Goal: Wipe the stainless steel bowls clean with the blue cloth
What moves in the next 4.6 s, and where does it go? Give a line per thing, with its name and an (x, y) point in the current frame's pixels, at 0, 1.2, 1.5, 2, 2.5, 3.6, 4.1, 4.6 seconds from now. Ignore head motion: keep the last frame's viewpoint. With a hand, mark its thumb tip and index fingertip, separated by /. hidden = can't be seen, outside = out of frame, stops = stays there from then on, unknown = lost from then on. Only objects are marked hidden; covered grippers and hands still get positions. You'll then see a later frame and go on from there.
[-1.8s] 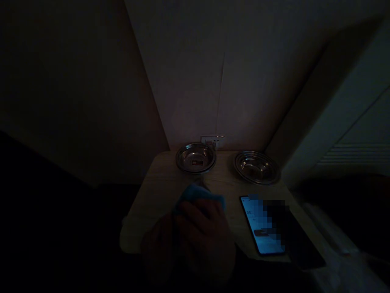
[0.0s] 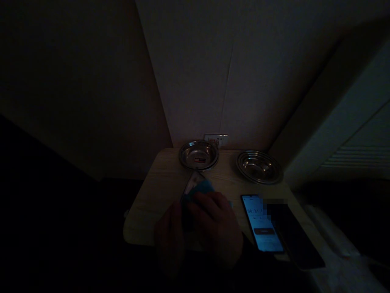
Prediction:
blue cloth: (202, 197) (208, 204) (212, 216) (208, 217) (227, 230) (204, 230) (207, 230) (202, 234)
left hand: (180, 200)/(189, 209) (173, 202)/(182, 208) (171, 209)/(176, 215) (172, 211)/(180, 209) (174, 206)/(180, 213) (182, 213)/(185, 214) (181, 207)/(188, 217) (178, 206)/(186, 219)
right hand: (196, 206)/(189, 197) (206, 201)/(198, 191) (217, 213)/(209, 201) (212, 222)/(204, 208) (236, 205)/(229, 202) (209, 217)/(206, 203) (208, 214)/(198, 205) (206, 218)/(195, 207)

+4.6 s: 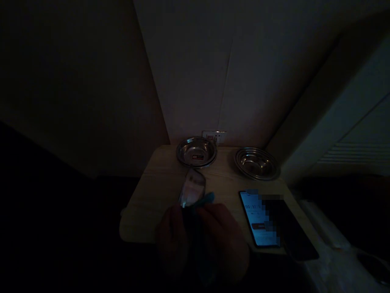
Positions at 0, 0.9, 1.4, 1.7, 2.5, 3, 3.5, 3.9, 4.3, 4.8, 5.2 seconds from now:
stainless steel bowl: (191, 199) (190, 198) (189, 196) (187, 194) (187, 194) (186, 197) (186, 199) (187, 198) (184, 195) (184, 194) (185, 197)
blue cloth: (200, 231) (206, 222) (204, 224) (203, 219) (204, 220) (200, 228) (199, 229) (200, 226) (200, 219) (200, 217) (195, 233)
left hand: (175, 203)/(183, 217) (172, 205)/(181, 216) (170, 205)/(179, 215) (168, 204)/(178, 215) (168, 203)/(177, 213) (167, 202)/(177, 212) (168, 201)/(178, 211) (167, 201)/(177, 211) (165, 201)/(175, 212) (164, 199)/(174, 209) (165, 198)/(175, 208)
right hand: (204, 215)/(193, 204) (206, 209)/(195, 199) (204, 209)/(193, 198) (205, 205)/(194, 196) (203, 205)/(192, 197) (202, 206)/(190, 198) stops

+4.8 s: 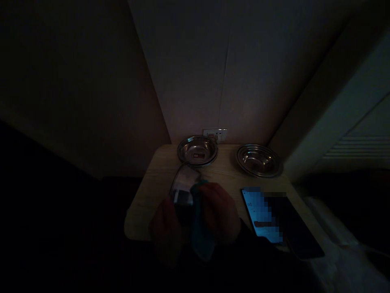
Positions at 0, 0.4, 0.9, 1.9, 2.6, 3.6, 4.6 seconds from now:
stainless steel bowl: (185, 195) (186, 199) (186, 198) (190, 198) (191, 201) (193, 203) (196, 202)
blue cloth: (200, 219) (196, 235) (203, 215) (207, 209) (228, 212) (204, 199) (205, 197)
left hand: (166, 200)/(176, 210) (167, 199)/(177, 210) (167, 204)/(176, 212) (172, 205)/(177, 209) (169, 219)/(171, 216) (185, 219)/(187, 212) (181, 214)/(192, 221)
right hand: (202, 208)/(191, 200) (200, 209)/(190, 201) (204, 199)/(193, 193) (207, 192)/(197, 186) (236, 185)/(232, 186) (209, 209)/(201, 196) (206, 203)/(195, 195)

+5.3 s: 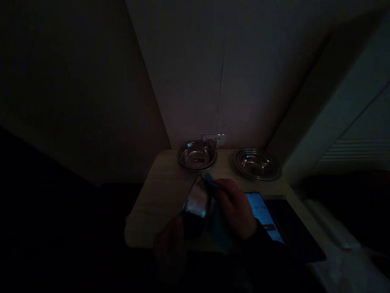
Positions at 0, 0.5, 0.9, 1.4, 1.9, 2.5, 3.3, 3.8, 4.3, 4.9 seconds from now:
blue cloth: (218, 215) (212, 201) (211, 202) (209, 203) (213, 196) (208, 189) (209, 195) (207, 185) (208, 194) (213, 215)
left hand: (176, 216)/(181, 224) (181, 227)/(181, 217) (187, 211)/(195, 220) (184, 210)/(194, 222) (183, 211)/(192, 222) (188, 209)/(196, 221) (184, 217)/(189, 219) (183, 217)/(187, 214) (186, 228)/(184, 218) (178, 223)/(178, 217)
right hand: (218, 189)/(209, 182) (216, 208)/(208, 196) (206, 211)/(199, 201) (203, 210)/(195, 203) (214, 193)/(205, 185) (204, 201)/(196, 195) (202, 207)/(194, 198) (205, 200)/(194, 193) (205, 205)/(193, 200) (213, 203)/(204, 193)

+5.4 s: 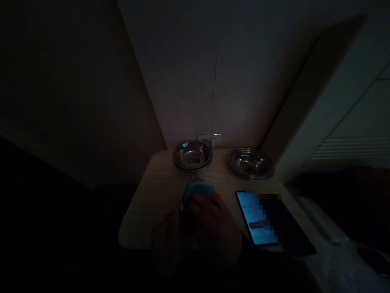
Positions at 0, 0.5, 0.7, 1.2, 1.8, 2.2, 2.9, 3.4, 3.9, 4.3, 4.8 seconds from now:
blue cloth: (198, 195) (199, 194) (198, 198) (200, 193) (203, 202) (198, 201) (202, 199) (205, 201) (203, 201) (204, 212) (212, 228)
left hand: (176, 219)/(180, 222) (177, 223)/(177, 216) (178, 223)/(180, 217) (180, 222)/(180, 220) (178, 222)/(180, 221) (177, 221)/(179, 217) (174, 213)/(182, 222) (176, 214)/(182, 221) (179, 209)/(187, 220) (178, 219)/(181, 218) unknown
right hand: (193, 214)/(185, 206) (193, 213)/(183, 205) (193, 210)/(183, 202) (199, 203)/(188, 197) (202, 199)/(191, 193) (198, 211)/(186, 206) (199, 212)/(189, 205) (203, 211)/(193, 204) (201, 203)/(191, 197) (206, 207)/(196, 199) (218, 200)/(212, 194)

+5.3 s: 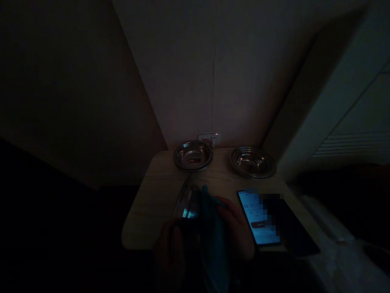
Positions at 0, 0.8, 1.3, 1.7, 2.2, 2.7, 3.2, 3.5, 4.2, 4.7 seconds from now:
stainless steel bowl: (189, 212) (196, 210) (194, 211) (193, 210) (189, 205) (187, 203) stops
blue cloth: (213, 236) (205, 205) (201, 205) (201, 200) (197, 192) (194, 185) (193, 186) (198, 210) (191, 196) (189, 187)
left hand: (176, 226)/(179, 222) (181, 233)/(180, 218) (177, 215)/(187, 226) (175, 218)/(183, 226) (176, 214)/(182, 219) (171, 210)/(182, 219) (172, 208)/(182, 220) (172, 208)/(181, 222) (171, 213)/(180, 221) (171, 213)/(178, 217)
right hand: (217, 204)/(212, 199) (203, 228)/(192, 216) (192, 221)/(184, 209) (192, 216)/(183, 206) (191, 206)/(180, 198) (189, 203)/(182, 196) (188, 202)/(180, 195) (197, 202)/(189, 192) (184, 223)/(178, 209) (184, 201)/(179, 192)

